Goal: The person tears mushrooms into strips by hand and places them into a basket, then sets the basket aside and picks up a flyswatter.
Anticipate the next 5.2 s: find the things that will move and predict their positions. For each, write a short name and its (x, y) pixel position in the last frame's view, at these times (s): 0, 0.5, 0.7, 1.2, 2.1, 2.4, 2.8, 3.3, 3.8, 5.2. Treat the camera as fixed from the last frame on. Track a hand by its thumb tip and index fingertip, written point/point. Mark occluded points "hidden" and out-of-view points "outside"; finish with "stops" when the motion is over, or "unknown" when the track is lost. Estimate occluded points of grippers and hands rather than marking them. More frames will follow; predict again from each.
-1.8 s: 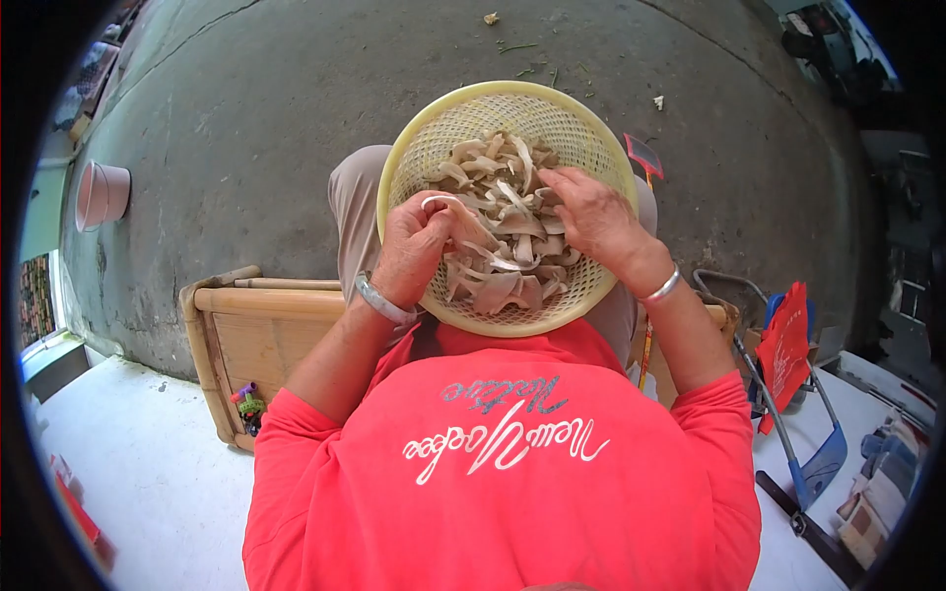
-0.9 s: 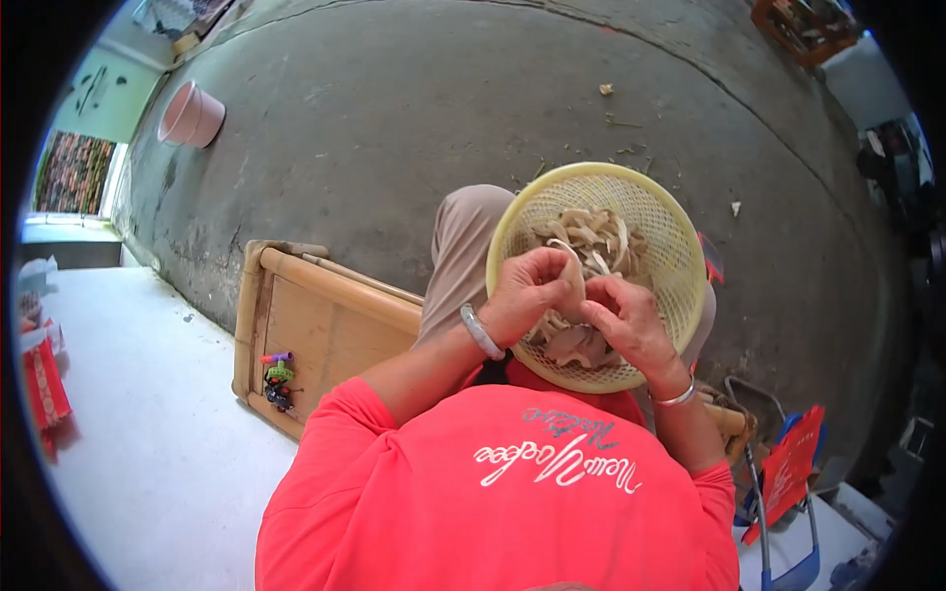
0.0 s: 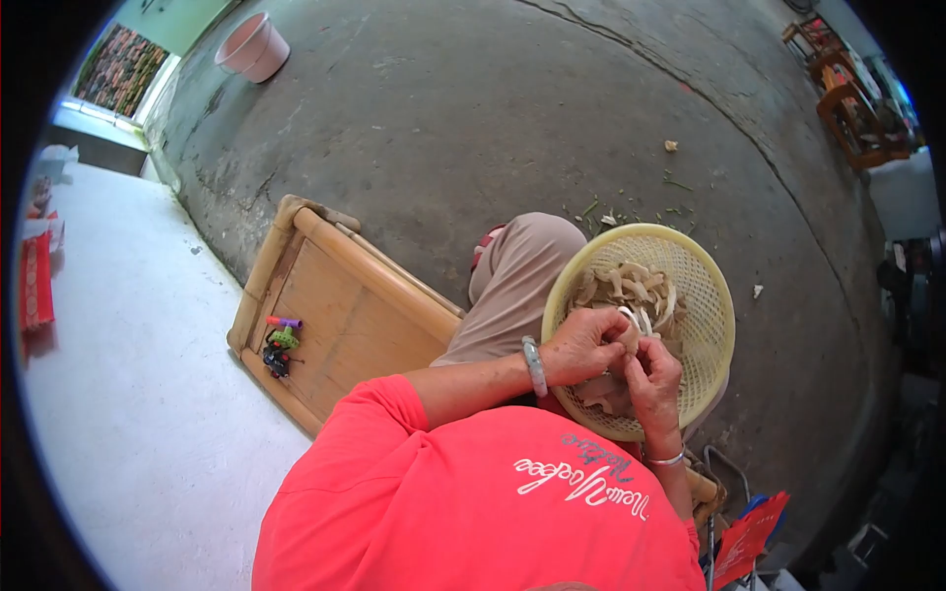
oyster mushroom with white stem: hidden hidden hidden (642, 356) (638, 342) (657, 341) hidden hidden hidden hidden
left hand: (620, 346)/(627, 337) (617, 352)/(629, 342) (609, 353)/(627, 342) (605, 326)/(620, 288) (624, 349)/(639, 327) (619, 334)/(630, 323) (594, 305)/(602, 267) (597, 308)/(609, 280) (604, 314)/(617, 293) (619, 345)/(602, 305)
right hand: (627, 356)/(629, 348) (658, 354)/(659, 347) (699, 352)/(702, 342) (648, 376)/(660, 351) (661, 372)/(649, 377) (670, 360)/(669, 350) (626, 395)/(636, 371) (609, 407)/(634, 362) (613, 396)/(626, 367) (627, 396)/(643, 365)

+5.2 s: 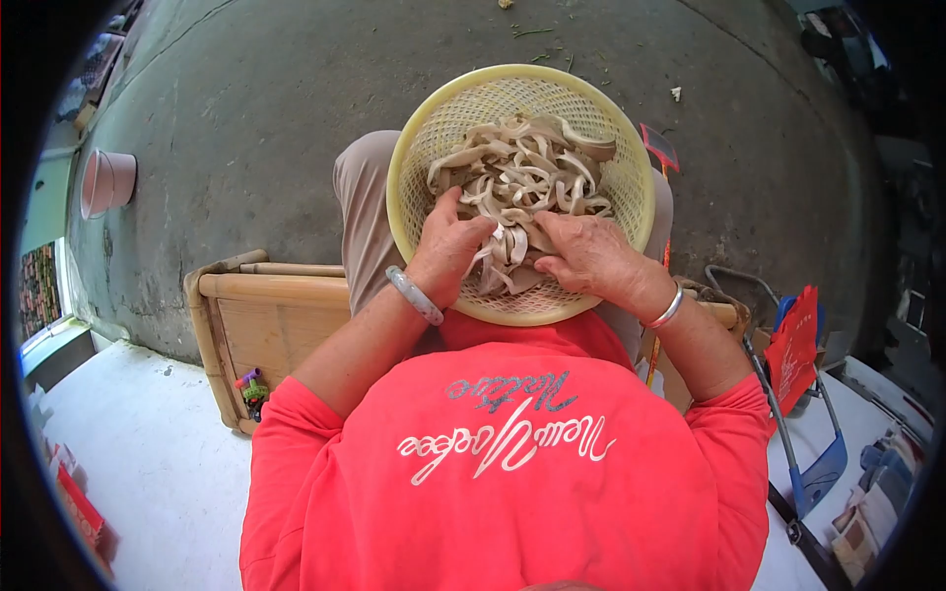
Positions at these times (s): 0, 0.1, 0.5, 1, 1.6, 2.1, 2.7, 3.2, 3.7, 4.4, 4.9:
fan-shaped oyster mushroom: hidden hidden (476, 254) (468, 232) (491, 233) (485, 238) (514, 211) (494, 230) (501, 210) (503, 220) (497, 219)
left hand: (492, 220)/(465, 188) (495, 226)/(464, 194) (486, 210)/(495, 186) (460, 200)/(480, 167) (470, 209)/(477, 169) (469, 204)/(471, 175) (474, 209)/(483, 179) (484, 221)/(481, 182) (508, 240)/(504, 192) (502, 248)/(507, 202) (501, 253)/(509, 205)
right hand: (543, 268)/(544, 225) (538, 264)/(537, 220) (534, 245)/(519, 183) (561, 203)/(535, 177) (575, 202)/(567, 166) (518, 260)/(527, 241) (537, 232)/(533, 223) (529, 244)/(528, 224) (521, 241)/(529, 235) (515, 256)/(524, 246) (519, 259)/(520, 244)

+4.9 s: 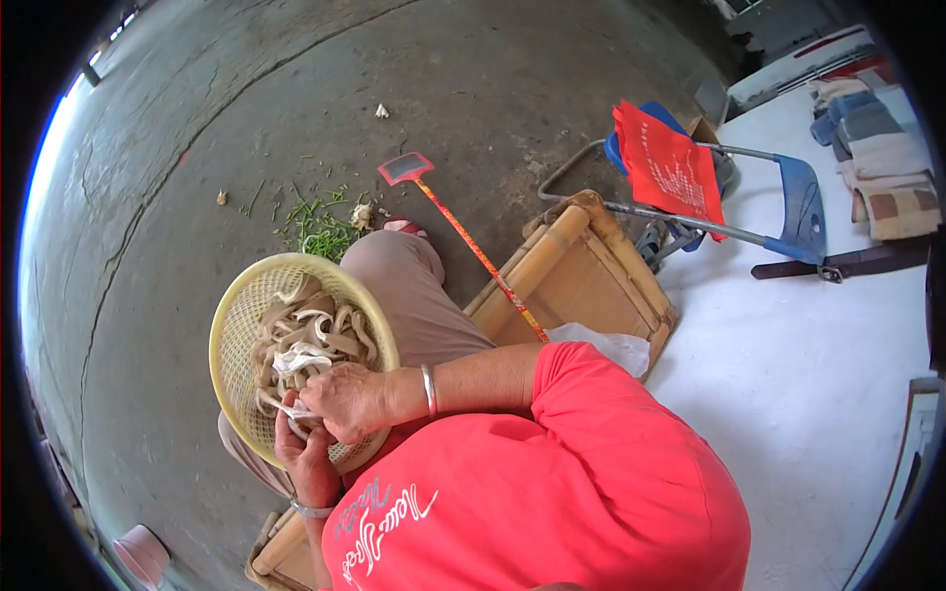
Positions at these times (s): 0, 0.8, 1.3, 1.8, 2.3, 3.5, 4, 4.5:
left hand: (319, 427)/(297, 393) (306, 447)/(294, 400) (311, 434)/(283, 395) (299, 423)/(268, 400) (306, 421)/(292, 395) (345, 442)/(349, 419) (350, 448)/(347, 424) (353, 450)/(351, 424)
right hand: (329, 420)/(325, 408) (332, 358)/(330, 342) (338, 374)/(320, 359) (335, 374)/(298, 353) (331, 346)/(314, 336) (290, 389)/(261, 377) (313, 384)/(303, 374) (280, 349)/(279, 341)

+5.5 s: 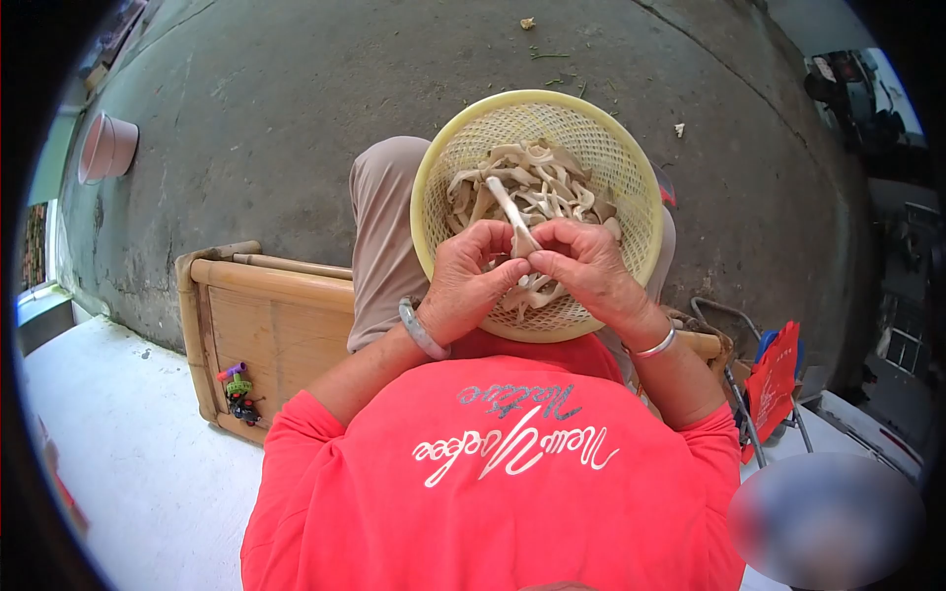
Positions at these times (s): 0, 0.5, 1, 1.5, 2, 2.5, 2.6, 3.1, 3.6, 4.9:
long-stemmed oyster mushroom: (514, 222) (514, 234) (536, 220) (521, 239) hidden hidden hidden hidden hidden hidden
small curved oyster mushroom: hidden hidden hidden hidden (565, 162) (527, 228) (524, 231) (520, 233) (531, 248) hidden
left hand: (525, 261)/(523, 241) (523, 267)/(523, 252) (516, 274)/(523, 263) (512, 271)/(530, 249) (516, 262)/(521, 234) (520, 262)/(518, 242) (518, 262)/(517, 246) (518, 265)/(520, 254) (521, 279)/(525, 268) (513, 232)/(480, 200)
right hand: (534, 259)/(525, 250) (537, 264)/(538, 257) (605, 206)/(606, 197) (574, 177)/(563, 161) (578, 178)/(574, 170) (535, 255)/(534, 247) (532, 259)/(532, 251) (534, 259)/(536, 252) (607, 184)/(609, 174) (539, 216)/(540, 179)

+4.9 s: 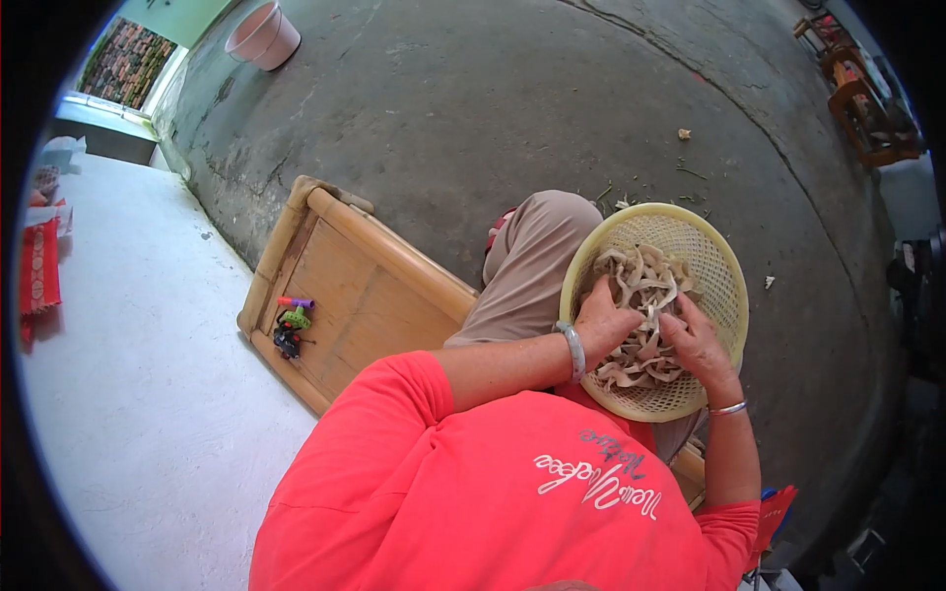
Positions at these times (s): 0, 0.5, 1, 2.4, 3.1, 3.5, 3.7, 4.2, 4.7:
gray-capped oyster mushroom: hidden hidden (644, 310) (628, 309) (653, 321) (618, 324) (617, 322) (625, 329) (637, 319)
left hand: (634, 318)/(615, 280) (656, 306)/(668, 313) (638, 280)/(656, 282) (620, 269)/(654, 284) (644, 343)/(648, 327) (625, 296)/(656, 300) (625, 291)/(661, 298) (629, 299)/(665, 298) (640, 317)/(655, 299)
right hand: (664, 316)/(670, 286) (676, 324)/(676, 294) (702, 311)/(688, 281) (729, 337)/(721, 327) (667, 341)/(661, 333) (710, 338)/(708, 332) (706, 337)/(701, 332) (693, 341)/(691, 335) (676, 268)/(678, 260)

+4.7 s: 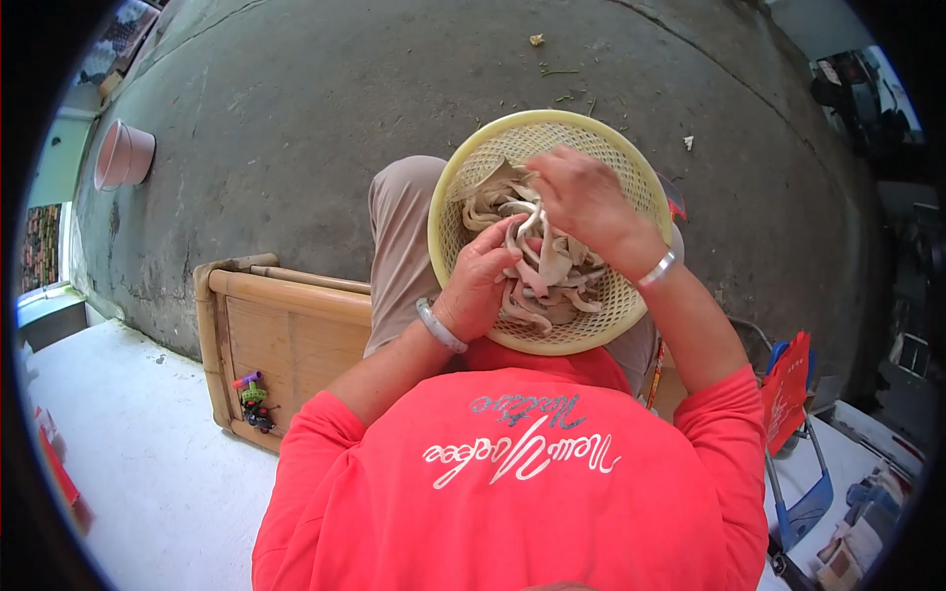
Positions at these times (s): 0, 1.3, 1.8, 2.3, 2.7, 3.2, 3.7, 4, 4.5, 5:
gray-capped oyster mushroom: (519, 251) (498, 259) (516, 241) (523, 242) (522, 250) (508, 249) (490, 227) (489, 223) hidden hidden
small brown oyster mushroom: hidden hidden hidden hidden hidden hidden hidden hidden (570, 191) (584, 252)
left hand: (516, 249)/(533, 220) (483, 241)/(523, 206) (518, 246)/(524, 239) (523, 249)/(530, 237) (525, 257)/(532, 248) (510, 253)/(517, 244) (495, 248)/(498, 209) (497, 248)/(477, 200) (498, 251)/(473, 196) (547, 272)/(552, 227)
right hand: (539, 178)/(538, 168) (506, 263)/(501, 259) (537, 246)/(538, 239) (542, 249)/(538, 247) (544, 252)/(540, 248) (581, 218)/(576, 218) (580, 230)/(581, 210) (592, 231)/(595, 220) (574, 198)/(577, 187) (596, 253)/(581, 262)

